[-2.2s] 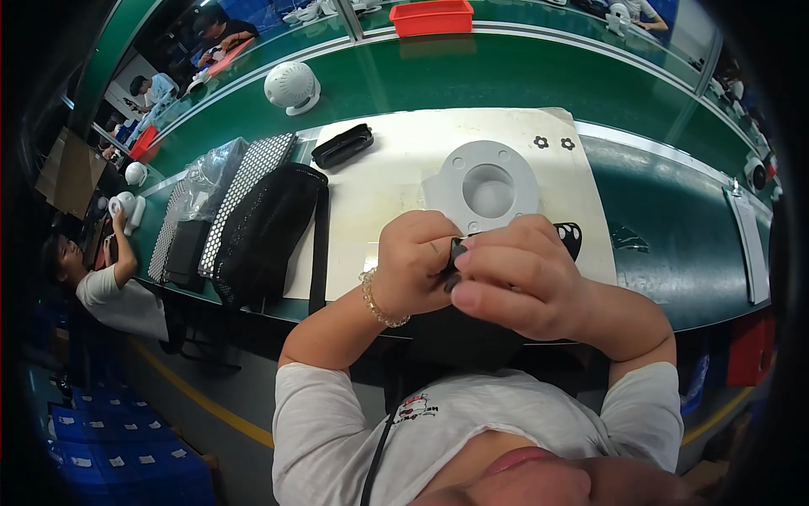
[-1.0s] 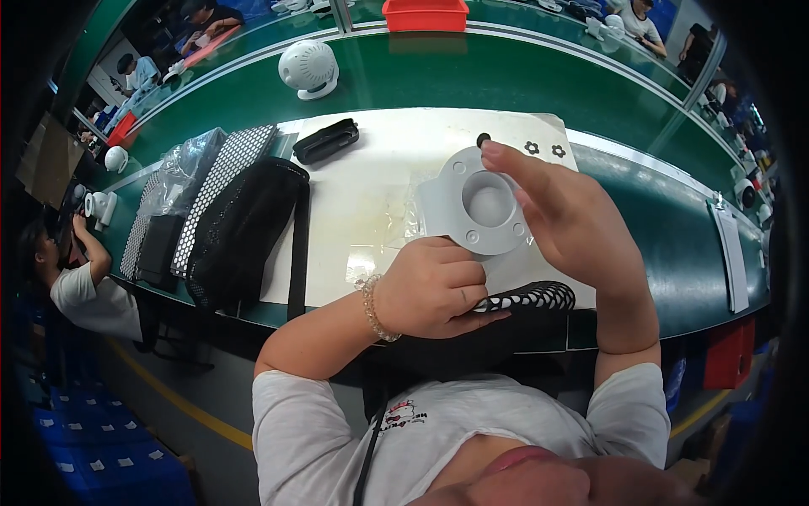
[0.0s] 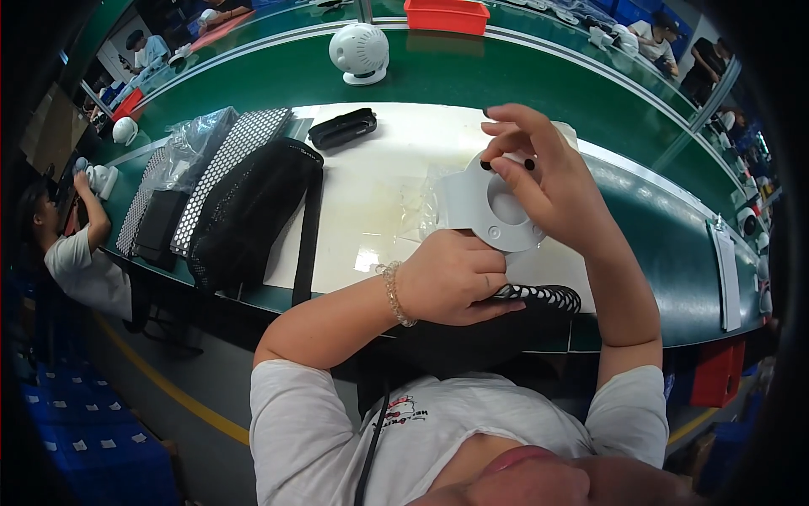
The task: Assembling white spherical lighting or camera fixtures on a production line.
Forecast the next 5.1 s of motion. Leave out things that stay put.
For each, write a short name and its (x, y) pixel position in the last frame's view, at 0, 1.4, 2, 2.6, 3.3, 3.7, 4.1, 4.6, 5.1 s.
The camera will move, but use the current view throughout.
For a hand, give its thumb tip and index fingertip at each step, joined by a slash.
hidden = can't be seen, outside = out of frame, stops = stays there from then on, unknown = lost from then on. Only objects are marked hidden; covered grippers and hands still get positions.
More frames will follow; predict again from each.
black sheet of adhesive pads: (487, 335) (472, 338) (484, 333) (487, 332) (495, 327) (497, 326) (500, 327) (495, 327) (510, 316)
white spherical fixture with ring base: (493, 209) (493, 209) (493, 209) (493, 209) (493, 209) (493, 209) (507, 198) (575, 113) (634, 110)
small round black pad: (530, 164) (530, 164) (530, 164) (530, 164) (530, 164) (530, 164) (530, 163) (590, 92) hidden
small round black pad: (487, 164) (485, 161) (485, 161) (485, 161) (485, 161) (485, 161) (487, 162) (563, 91) hidden
small round black pad: (487, 113) (494, 231) (493, 228) (493, 228) (493, 228) (493, 228) (493, 231) (566, 125) hidden
left hand: (509, 303)/(483, 290) (506, 301)/(487, 285) (511, 303)/(486, 288) (503, 291)/(493, 281) (505, 289)/(492, 276) (508, 283)/(499, 268) (510, 287)/(498, 275) stops
right hand: (503, 165)/(493, 116) (541, 245)/(511, 230) (535, 303)/(532, 269) (537, 291)/(537, 276) (549, 233)/(543, 224) (559, 246)/(548, 220) (540, 217)/(530, 192) (595, 122)/(593, 114) (586, 136)/(582, 125)

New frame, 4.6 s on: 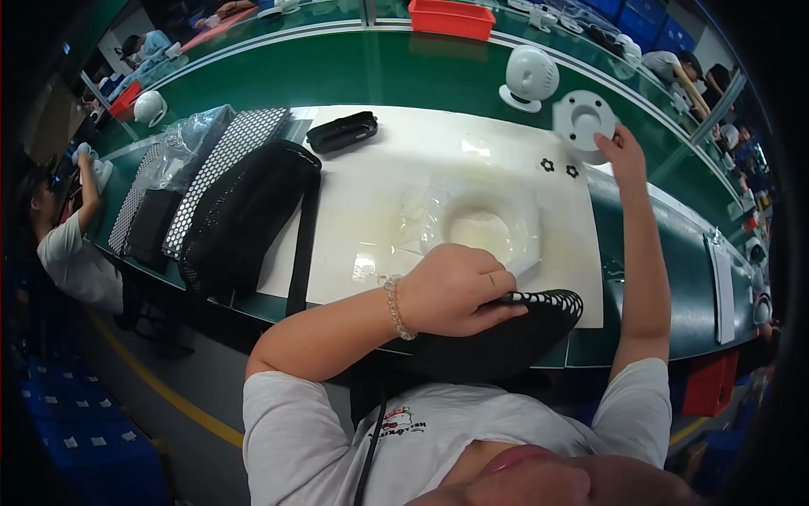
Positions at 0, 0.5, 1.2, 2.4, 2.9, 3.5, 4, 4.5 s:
black sheet of adhesive pads: (496, 344) (511, 333) (512, 333) (498, 292) (498, 285) (497, 307) (495, 313) (484, 316)
white spherical fixture with ring base: (584, 125) (721, 194) stops
white spherical fixture with ring base: (530, 77) (530, 77) (578, 84) (509, 202) stops
left hand: (511, 311)/(500, 295) (511, 310)/(504, 294) (511, 310)/(504, 295) (468, 238)/(457, 197) (457, 221)/(443, 208) (461, 244)/(453, 232) (468, 261)/(464, 246) (478, 270)/(479, 255)
right hand: (601, 134)/(600, 126) (590, 147)/(586, 135) (551, 107)/(557, 96) (537, 235)/(539, 201) (573, 216)/(576, 192) (549, 246)/(564, 217) (565, 242)/(586, 207) (548, 174)/(560, 114)

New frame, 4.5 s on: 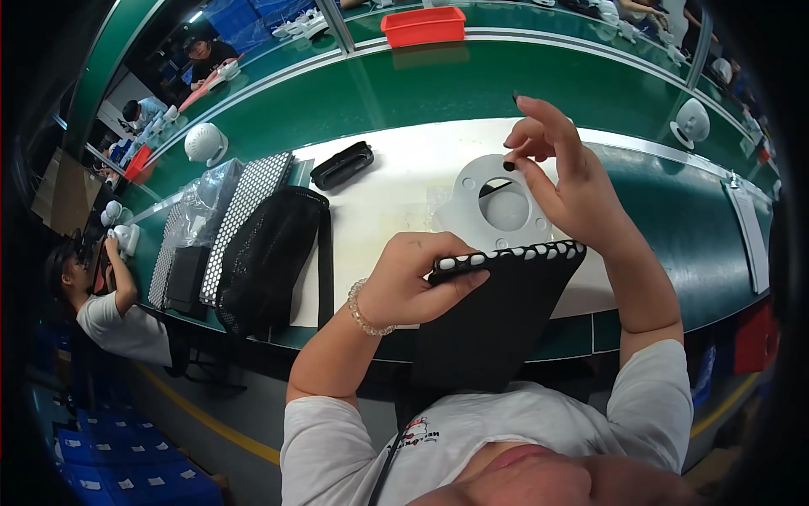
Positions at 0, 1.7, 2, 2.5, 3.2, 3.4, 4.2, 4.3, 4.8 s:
black sheet of adhesive pads: (487, 319) (476, 332) (474, 332) (473, 333) (468, 335) (470, 336) (474, 330) stops
small round black pad: (516, 100) (471, 110) (464, 134) (480, 173) (499, 228) (503, 243) stops
right hand: (526, 167)/(515, 107) (482, 172)/(474, 110) (492, 182)/(471, 137) (522, 202)/(513, 185) (518, 281)/(517, 243) (520, 276)/(519, 249) (554, 223)/(550, 217) stops

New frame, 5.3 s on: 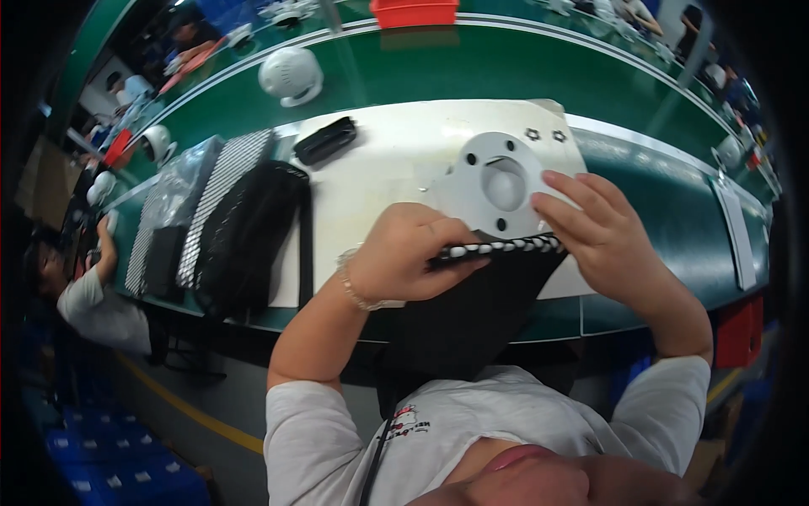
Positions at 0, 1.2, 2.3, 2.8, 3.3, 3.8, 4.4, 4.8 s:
black sheet of adhesive pads: (468, 311) (469, 312) (468, 285) (470, 286) (466, 288) (470, 283) (464, 278) (458, 285)
white spherical fixture with ring base: (728, 153) (574, 80) (608, 91) stops
white spherical fixture with ring base: (291, 76) (291, 76) (291, 76) (291, 76) (291, 76) (291, 76) (435, 46) (475, 54)
left hand: (471, 260)/(473, 246) (497, 247)/(486, 230) (474, 212)/(460, 196) (476, 214)/(461, 197) (472, 216)/(458, 199) (472, 217)/(458, 207) (476, 219)/(457, 220) (476, 217)/(461, 217)
right hand: (567, 230)/(552, 212) (581, 104)/(581, 98) (575, 114)/(564, 100) (566, 109)/(556, 100) (563, 110)/(553, 100) (553, 113)/(544, 104) (434, 97)/(437, 77) (481, 73)/(484, 65)

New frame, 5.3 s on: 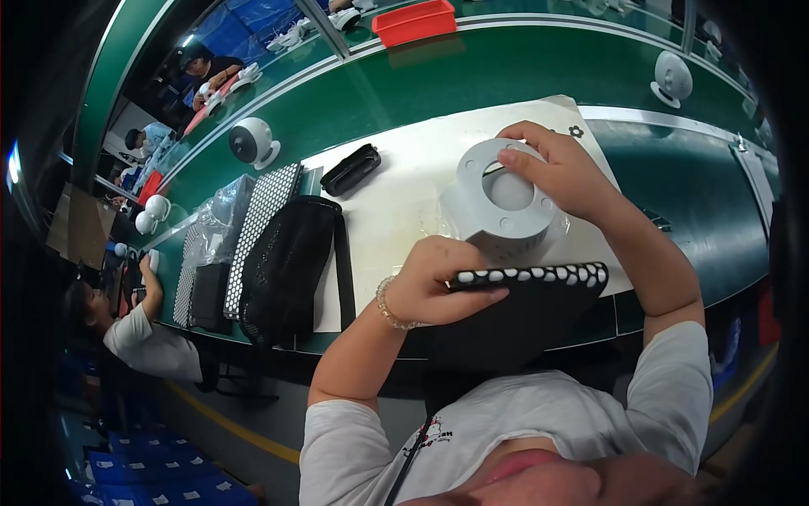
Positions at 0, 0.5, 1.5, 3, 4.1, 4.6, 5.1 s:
black sheet of adhesive pads: (499, 329) (487, 281) (483, 272) (484, 267) (489, 277) (488, 300) (494, 310)
left hand: (497, 292)/(474, 288) (447, 232)/(424, 221) (434, 215)/(421, 223) (415, 206)/(407, 223) (435, 222)/(419, 229) (456, 239)/(443, 235) (477, 264)/(467, 249)
right hand: (506, 158)/(502, 144) (517, 230)/(501, 180) (543, 183)/(548, 173) (531, 201)/(521, 163) (540, 194)/(528, 152) (539, 238)/(506, 223) (524, 143)/(514, 70)

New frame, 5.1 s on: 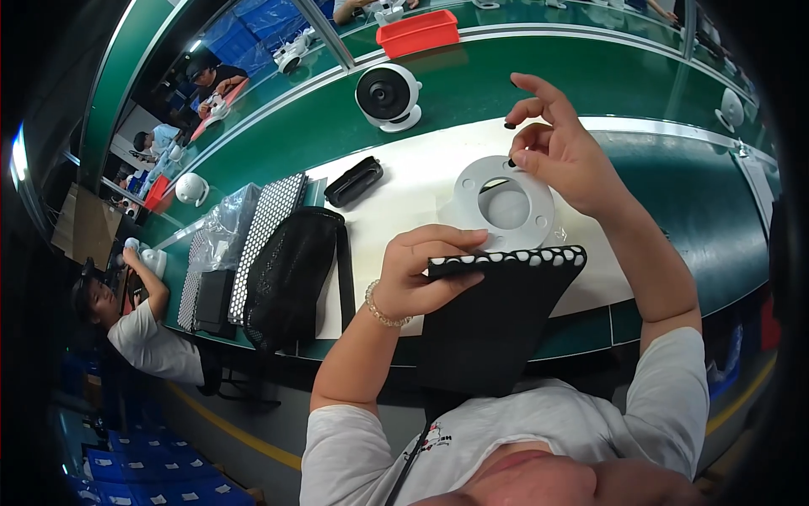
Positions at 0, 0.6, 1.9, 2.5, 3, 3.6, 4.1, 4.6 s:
black sheet of adhesive pads: (490, 319) (492, 324) (479, 334) (475, 338) (488, 346) (491, 345) (500, 343) (499, 347)
small round black pad: (509, 125) (512, 172) (476, 187) (474, 194) (465, 198) stops
small round black pad: (513, 80) (504, 126) hidden hidden hidden hidden hidden hidden
left hand: (475, 273)/(465, 259) (480, 282)/(472, 265) (485, 279)/(479, 260) (484, 282)/(478, 267) (488, 293)/(470, 287) (487, 294)/(468, 291) (491, 292)/(476, 288) (491, 293)/(486, 281)
right hand: (522, 155)/(512, 83) (533, 182)/(502, 121) (505, 182)/(478, 129) (524, 190)/(481, 150) (532, 193)/(470, 160) (533, 202)/(471, 194) (532, 170)/(521, 149) (512, 248)/(501, 242)

